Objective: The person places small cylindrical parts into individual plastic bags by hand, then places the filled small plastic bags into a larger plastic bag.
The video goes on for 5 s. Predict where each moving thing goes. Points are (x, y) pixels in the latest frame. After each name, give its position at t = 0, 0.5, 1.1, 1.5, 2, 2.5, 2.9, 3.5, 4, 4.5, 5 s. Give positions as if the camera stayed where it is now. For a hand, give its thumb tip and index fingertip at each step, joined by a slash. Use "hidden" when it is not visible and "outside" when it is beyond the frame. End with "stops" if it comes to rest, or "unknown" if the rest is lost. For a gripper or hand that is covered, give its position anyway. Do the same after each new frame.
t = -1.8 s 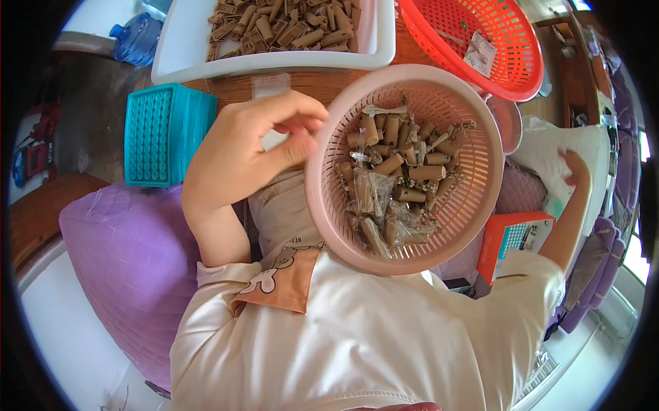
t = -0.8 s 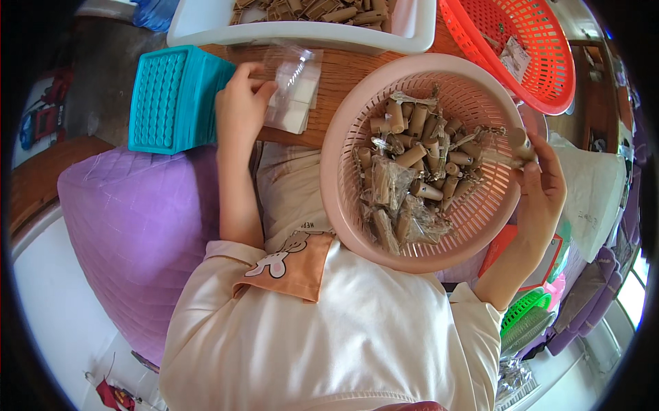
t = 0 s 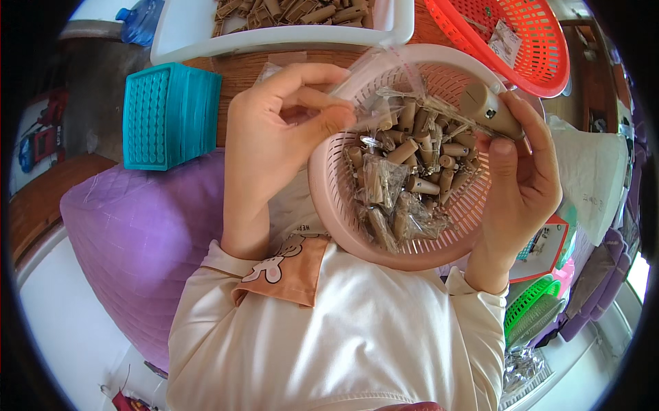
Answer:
brown cylindrical part: (489, 109) (521, 141) (456, 139) (441, 141) (415, 129) (405, 143) (398, 152) (433, 171) (434, 191) (436, 213) (352, 196)
small clear plastic bag: (379, 87) (417, 108) (424, 139) (408, 148) (425, 119) (454, 135) (398, 147) (447, 161) (442, 188) (439, 205) (352, 198)
left hand: (349, 113)/(341, 75) (382, 138)/(376, 96) (412, 164)/(415, 106) (421, 171)/(420, 118) (431, 150)/(416, 93) (414, 138)/(429, 134) (373, 96)/(379, 85) (420, 121)/(406, 123) (397, 133)/(398, 125) (389, 147)/(410, 151) (275, 72)/(284, 63)
right hand: (502, 132)/(510, 95) (532, 174)/(553, 129) (476, 158)/(473, 124) (462, 151)/(463, 129) (472, 135)/(454, 99) (435, 147)/(429, 130) (428, 154)/(421, 140) (474, 144)/(447, 137) (496, 146)/(474, 130) (485, 168)/(489, 192) (429, 233)/(418, 199)

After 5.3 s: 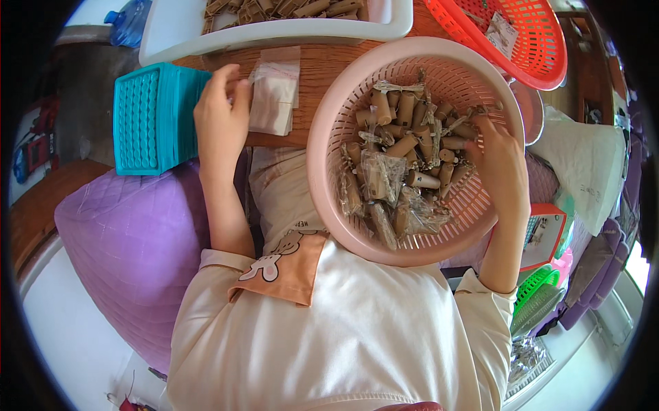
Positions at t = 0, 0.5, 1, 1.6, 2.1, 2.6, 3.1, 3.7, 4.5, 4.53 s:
brown cylindrical part: (465, 130) (508, 135) (481, 104) (468, 132) (526, 151) (469, 136) (469, 135) (454, 146) hidden hidden
small clear plastic bag: (268, 95) (245, 85) (381, 134) (441, 162) (439, 126) (412, 144) (412, 145) (418, 155) (418, 140) (420, 140)
left hand: (241, 81)/(237, 71) (255, 90)/(235, 76) (384, 186)/(390, 137) (449, 147)/(442, 120) (425, 166)/(411, 119) (432, 169)/(424, 120) (438, 175)/(429, 111) (430, 180)/(445, 131) (438, 169)/(440, 100) (437, 166)/(439, 99)
right hand: (477, 144)/(482, 128) (518, 151)/(520, 136) (492, 124)/(471, 109) (478, 161)/(470, 112) (548, 175)/(563, 136) (496, 158)/(502, 133) (491, 161)/(501, 133) (474, 149)/(472, 128) (437, 113)/(454, 110) (436, 114)/(454, 111)

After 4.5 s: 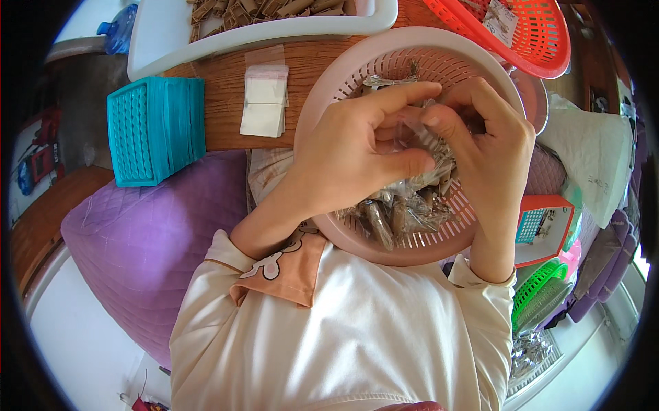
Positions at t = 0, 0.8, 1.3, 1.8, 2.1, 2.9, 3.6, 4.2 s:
brown cylindrical part: hidden (426, 133) (390, 179) (415, 135) (414, 149) (413, 178) (446, 235) (393, 235)
small clear plastic bag: (414, 139) (416, 135) (398, 156) (428, 119) (425, 137) (418, 175) (443, 235) (393, 233)
left hand: (431, 168)/(433, 93) (431, 172)/(421, 78) (424, 152)/(421, 77) (425, 143)/(385, 41) (401, 127)/(436, 120) (329, 128)/(347, 131) (385, 167)/(381, 179) (225, 91)/(236, 87)
right hand: (429, 111)/(449, 107) (449, 136)/(456, 111) (415, 162)/(421, 135) (444, 129)/(418, 109) (423, 153)/(416, 128) (465, 185)/(439, 145) (489, 182)/(476, 203) (450, 167)/(447, 148)

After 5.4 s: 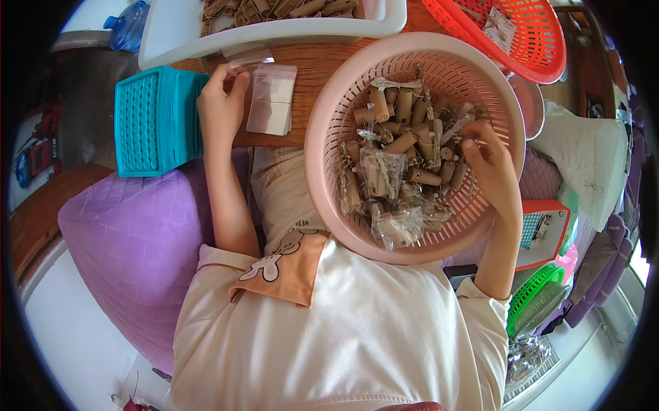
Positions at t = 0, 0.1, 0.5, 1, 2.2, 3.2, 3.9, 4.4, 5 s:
brown cylindrical part: (470, 125) (492, 123) (479, 136) (435, 151) (456, 147) (406, 149) (431, 146) (435, 150) (441, 155)
small clear plastic bag: (250, 70) (250, 67) (366, 187) (411, 172) (403, 154) (410, 140) (436, 127) (438, 137) (441, 148)
left hand: (246, 75)/(240, 75) (246, 80)/(243, 79) (387, 183)/(403, 122) (413, 168)/(412, 150) (418, 170)/(413, 121) (418, 137)/(407, 97) (439, 148)/(428, 86) (417, 121)/(439, 116) (354, 83)/(367, 86)
right hand: (468, 141)/(467, 135) (484, 137)/(488, 130) (474, 160)/(495, 146) (429, 176)/(455, 147) (460, 165)/(480, 137) (420, 161)/(430, 121) (456, 131)/(434, 103) (425, 155)/(424, 128) (467, 155)/(461, 124)

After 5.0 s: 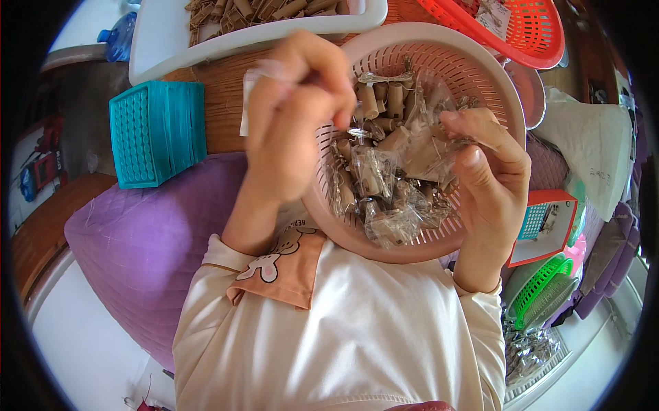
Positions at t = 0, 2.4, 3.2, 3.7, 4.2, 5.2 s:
orange cardboard box: (543, 226) (543, 226) (534, 219) (533, 220) (508, 226) (508, 226)
pink plastic bag: (575, 250) (575, 250) (575, 250) (575, 250) (575, 250) (570, 262)
right hand: (453, 150)/(445, 117) (525, 232)/(520, 227) (560, 236)/(562, 235) (566, 221)/(560, 224) (550, 218)/(545, 222) (586, 254)/(589, 256)

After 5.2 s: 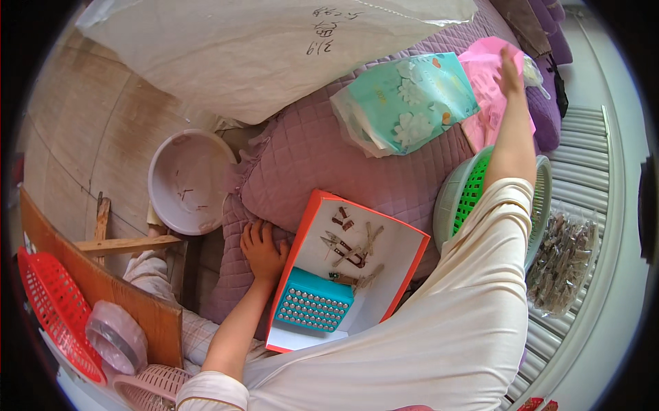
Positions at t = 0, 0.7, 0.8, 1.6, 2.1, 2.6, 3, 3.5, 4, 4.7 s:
pink plastic bag: (492, 90) (474, 75) (476, 77) (479, 82) (476, 82) (474, 86) (469, 84) (469, 83) (470, 85) (478, 83)
left hand: (281, 241)/(269, 222) (273, 249)/(259, 229) stops
right hand: (496, 55)/(502, 53) (464, 90)/(469, 94) (472, 84)/(474, 90) (466, 70)/(474, 75) (466, 75)/(471, 77) (482, 69)/(485, 71) (470, 49)/(472, 52) (472, 46)/(469, 43) (477, 52)/(476, 53) (462, 90)/(465, 90)

